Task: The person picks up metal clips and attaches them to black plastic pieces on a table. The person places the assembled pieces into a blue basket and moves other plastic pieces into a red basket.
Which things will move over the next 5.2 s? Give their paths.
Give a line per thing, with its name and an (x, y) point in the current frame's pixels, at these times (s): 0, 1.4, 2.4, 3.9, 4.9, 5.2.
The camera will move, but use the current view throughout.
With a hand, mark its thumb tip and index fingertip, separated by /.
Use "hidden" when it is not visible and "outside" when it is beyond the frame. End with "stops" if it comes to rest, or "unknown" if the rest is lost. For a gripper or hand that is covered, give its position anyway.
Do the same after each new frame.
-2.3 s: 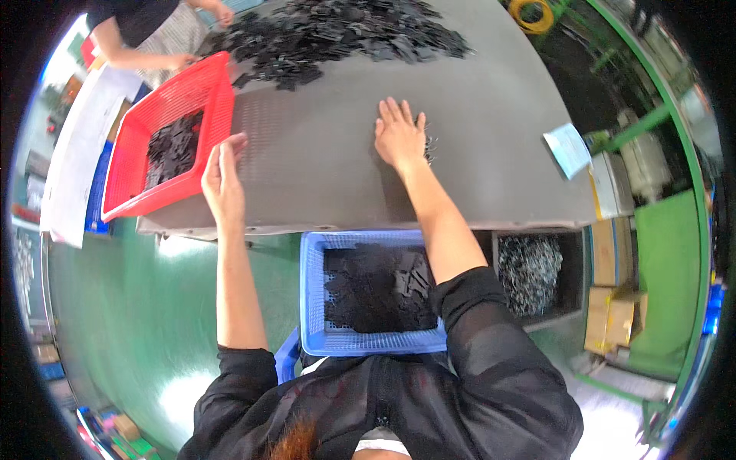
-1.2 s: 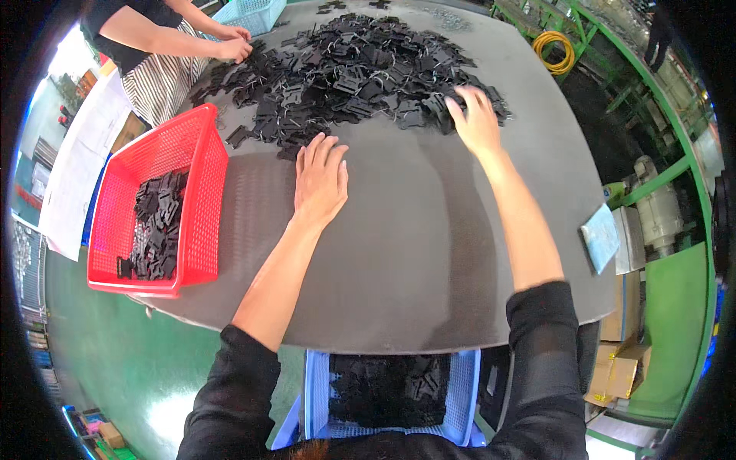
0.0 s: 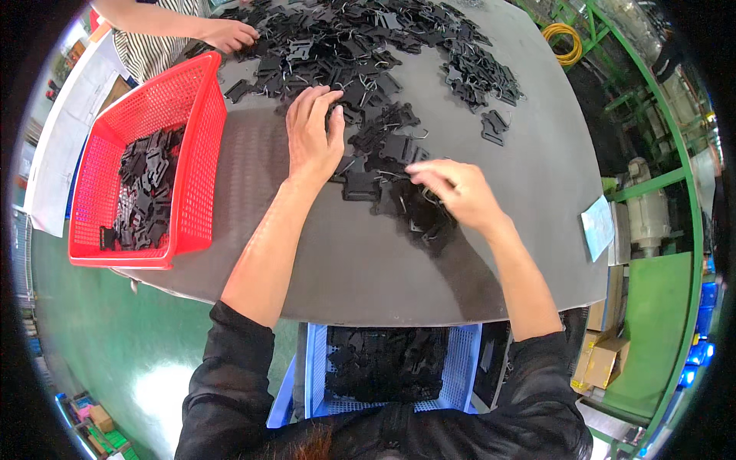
batch of black plastic buckles: (397, 172) (444, 200) (428, 217) stops
left hand: (336, 108)/(338, 93) (422, 151)/(420, 142) (348, 142)/(345, 136) (410, 158)/(399, 152) (365, 124)/(347, 132) (294, 178)/(281, 172)
right hand: (422, 178)/(412, 168) (500, 163)/(504, 145) (473, 147)/(476, 140) (502, 166)/(497, 162) (507, 178)/(501, 173) (508, 177)/(504, 168)

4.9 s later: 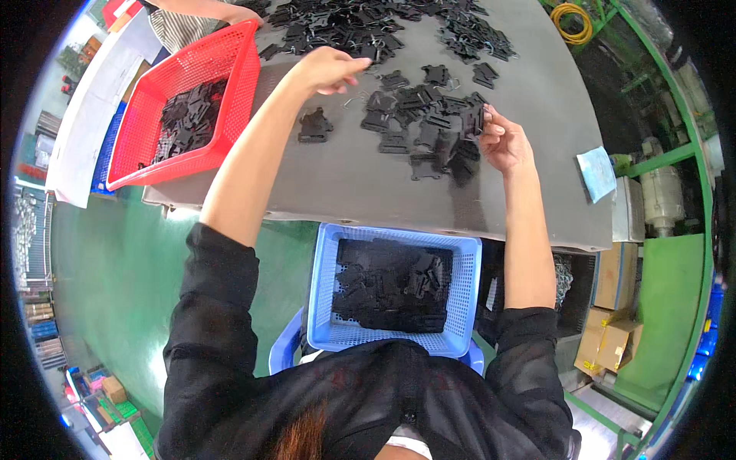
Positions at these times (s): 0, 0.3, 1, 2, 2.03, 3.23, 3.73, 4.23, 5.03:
left hand: (368, 64)/(356, 74) (314, 108)/(303, 106) (352, 72)/(354, 68) (404, 84)/(401, 78) (404, 80)/(402, 75) (402, 91)/(407, 91) (405, 108)/(399, 96) (403, 83)/(402, 78) (394, 93)/(396, 92)
right hand: (491, 107)/(487, 105) (488, 101)/(486, 96) (410, 97)/(413, 90) (444, 87)/(444, 82) (447, 85)/(448, 79) (513, 122)/(506, 118) (515, 124)/(510, 121) (508, 130)/(508, 123) (499, 128)/(502, 120)

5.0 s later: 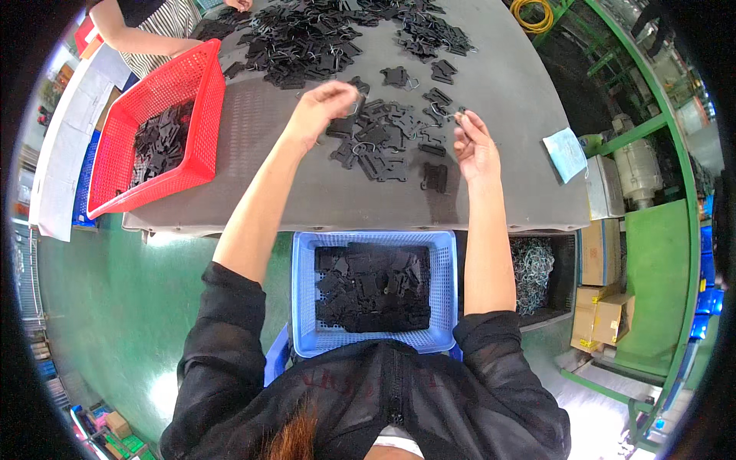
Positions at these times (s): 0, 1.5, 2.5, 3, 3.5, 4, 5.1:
black plastic buckle: hidden hidden (435, 117) (437, 127) (404, 163) (431, 145) hidden
left hand: (356, 98)/(358, 97) (366, 143)/(362, 134) (424, 139)/(425, 138) (418, 141)/(419, 133) (369, 115)/(367, 97) (429, 128)/(428, 116) (426, 111)/(421, 104)
right hand: (462, 122)/(465, 113) (433, 116)/(435, 112) (451, 120)/(455, 118) (450, 133)/(456, 132) (424, 147)/(429, 144) (449, 101)/(450, 97) (512, 128)/(507, 126)

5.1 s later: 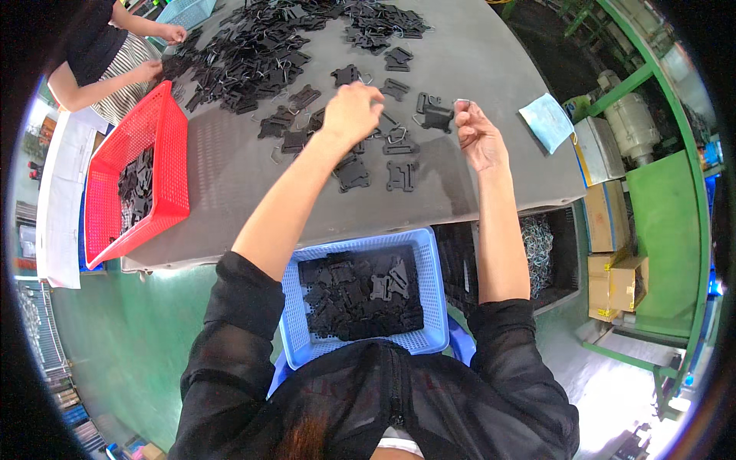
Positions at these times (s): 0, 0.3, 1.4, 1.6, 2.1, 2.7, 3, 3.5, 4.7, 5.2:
black plastic buckle: (400, 176) (400, 176) (400, 176) (400, 176) (400, 176) (400, 176) (400, 176) (367, 247) hidden hidden
left hand: (378, 107)/(374, 100) (398, 134)/(393, 114) (401, 150)/(394, 146) (404, 134)/(397, 130) (378, 140)/(383, 124) (355, 179)/(349, 150) (330, 169)/(328, 151) (337, 241)/(341, 226) (348, 86)/(339, 65) (356, 112)/(356, 100)
right hand: (474, 105)/(469, 103) (478, 95)/(481, 89) (430, 119)/(435, 116) (437, 119)/(441, 117) (406, 107)/(407, 87) (385, 137)/(389, 113) (373, 153)/(379, 131) (368, 249)/(373, 233) (416, 80)/(418, 71) (402, 56)/(408, 46)

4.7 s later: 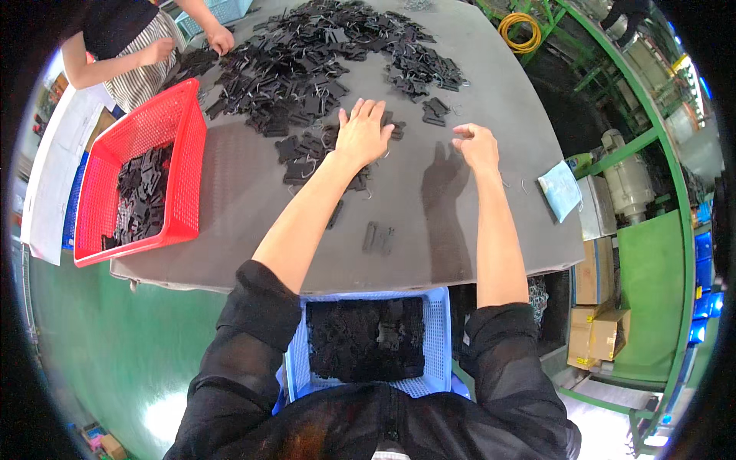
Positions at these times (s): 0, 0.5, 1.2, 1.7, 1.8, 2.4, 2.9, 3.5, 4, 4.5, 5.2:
black plastic buckle: (435, 112) (433, 119) (433, 117) (422, 130) (419, 148) hidden hidden hidden hidden hidden hidden
left hand: (387, 130)/(380, 106) (393, 161)/(394, 148) (375, 153)/(376, 135) (375, 183)/(377, 162) (349, 183)/(351, 165) (388, 186)/(378, 156) (359, 204)/(361, 180) (396, 220)/(404, 197) (339, 172)/(345, 159) (320, 221)/(329, 206) (305, 203)/(292, 178)
right hand: (451, 137)/(454, 127) (443, 110)/(449, 100) (457, 126)/(465, 112) (411, 149)/(417, 129) (406, 177)/(414, 150) (390, 306)/(390, 286) (420, 162)/(428, 145) (403, 277)/(404, 249) (430, 189)/(439, 170) (369, 183)/(374, 166) (365, 298)/(356, 286)

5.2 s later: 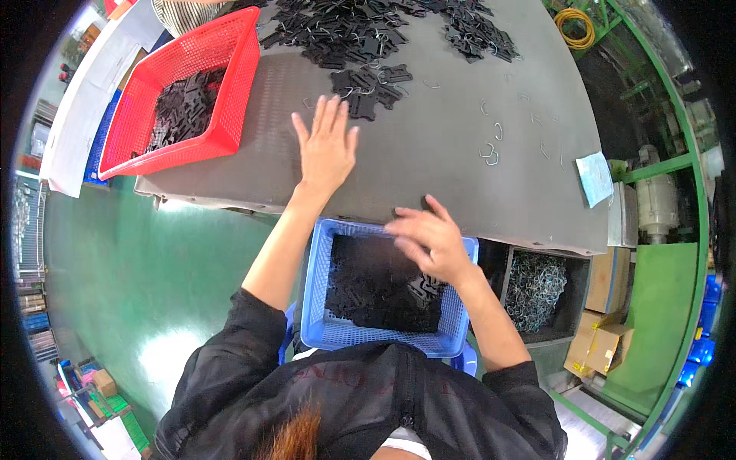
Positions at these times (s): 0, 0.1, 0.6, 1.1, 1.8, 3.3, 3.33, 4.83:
left hand: (353, 131)/(343, 106) (373, 137)/(367, 110) (373, 134)/(374, 118) (346, 89)/(339, 67) (363, 112)/(355, 91) (372, 78)/(358, 66) (371, 79)/(358, 67) (415, 110)/(421, 89)
right hand: (400, 231)/(393, 217) (405, 191)/(399, 176) (406, 136)/(400, 125) (393, 79)/(401, 61) (369, 87)/(385, 72) (542, 129)/(566, 127) (545, 126)/(568, 127) (407, 68)/(415, 54)

